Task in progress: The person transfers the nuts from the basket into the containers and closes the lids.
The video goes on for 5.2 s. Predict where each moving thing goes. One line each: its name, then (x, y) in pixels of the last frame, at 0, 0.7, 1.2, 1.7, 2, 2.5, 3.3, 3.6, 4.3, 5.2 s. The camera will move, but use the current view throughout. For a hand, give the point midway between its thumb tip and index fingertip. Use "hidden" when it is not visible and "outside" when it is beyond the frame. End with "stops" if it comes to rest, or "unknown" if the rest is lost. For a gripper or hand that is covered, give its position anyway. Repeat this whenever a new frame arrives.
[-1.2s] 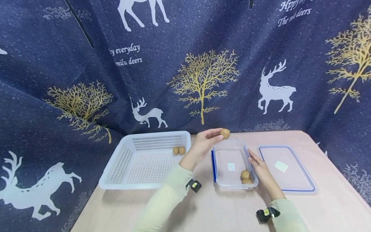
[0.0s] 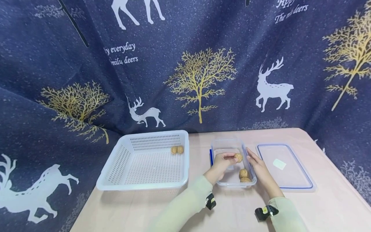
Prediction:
brown walnut: (238, 158) (240, 163) stops
left hand: (237, 158) (240, 163) (238, 165) (236, 161) (235, 156) (231, 142) (207, 125) (194, 122) (175, 128) (170, 143)

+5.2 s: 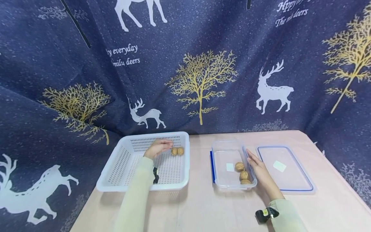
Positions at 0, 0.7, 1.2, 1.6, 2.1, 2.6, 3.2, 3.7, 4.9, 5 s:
brown walnut: (174, 151) (174, 151) (175, 152) (174, 152) (172, 149) (171, 147) (173, 140) (176, 134) (208, 123) (211, 123)
left hand: (171, 145) (172, 151) (173, 153) (172, 153) (172, 151) (170, 147) (171, 141) (175, 133) (206, 122) (210, 122)

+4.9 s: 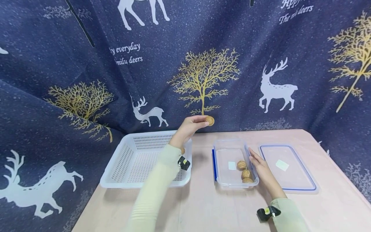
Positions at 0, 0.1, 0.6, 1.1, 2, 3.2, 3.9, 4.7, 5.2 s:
brown walnut: (210, 121) (213, 121) (228, 126) (236, 138) (240, 153) stops
left hand: (208, 120) (212, 120) (227, 125) (235, 137) (240, 155) (236, 156) (235, 142) (210, 120) (192, 120)

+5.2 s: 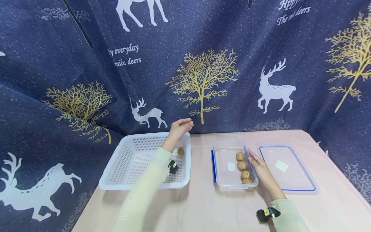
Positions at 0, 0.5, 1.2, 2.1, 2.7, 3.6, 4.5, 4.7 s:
brown walnut: (181, 151) (181, 151) (181, 151) (181, 151) (181, 152) (181, 151) (177, 142) (177, 141)
left hand: (191, 121) (180, 129) (179, 142) (179, 151) (180, 151) (179, 152) (176, 143) (176, 141)

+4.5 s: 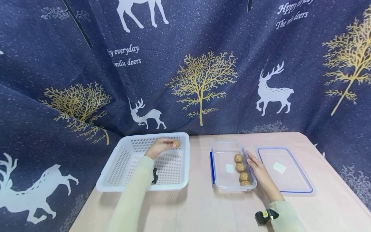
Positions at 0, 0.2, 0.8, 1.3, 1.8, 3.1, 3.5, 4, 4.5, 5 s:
brown walnut: (176, 144) (176, 143) (178, 137) (181, 133) (189, 130) (225, 144) (234, 154) (237, 164) (237, 168) (237, 171)
left hand: (174, 144) (174, 143) (175, 137) (179, 133) (186, 131) (223, 145) (232, 155) (237, 165) (235, 169) (233, 168)

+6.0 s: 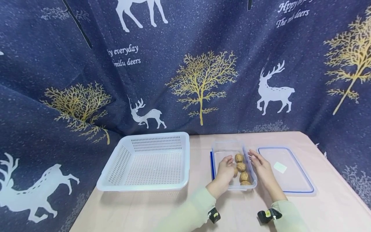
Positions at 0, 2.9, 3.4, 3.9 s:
clear plastic lid with blue rim: (285, 169) (285, 169) (285, 166) (280, 155)
left hand: (235, 161) (277, 179) unknown
right hand: (252, 153) (305, 166) (307, 162) (302, 151)

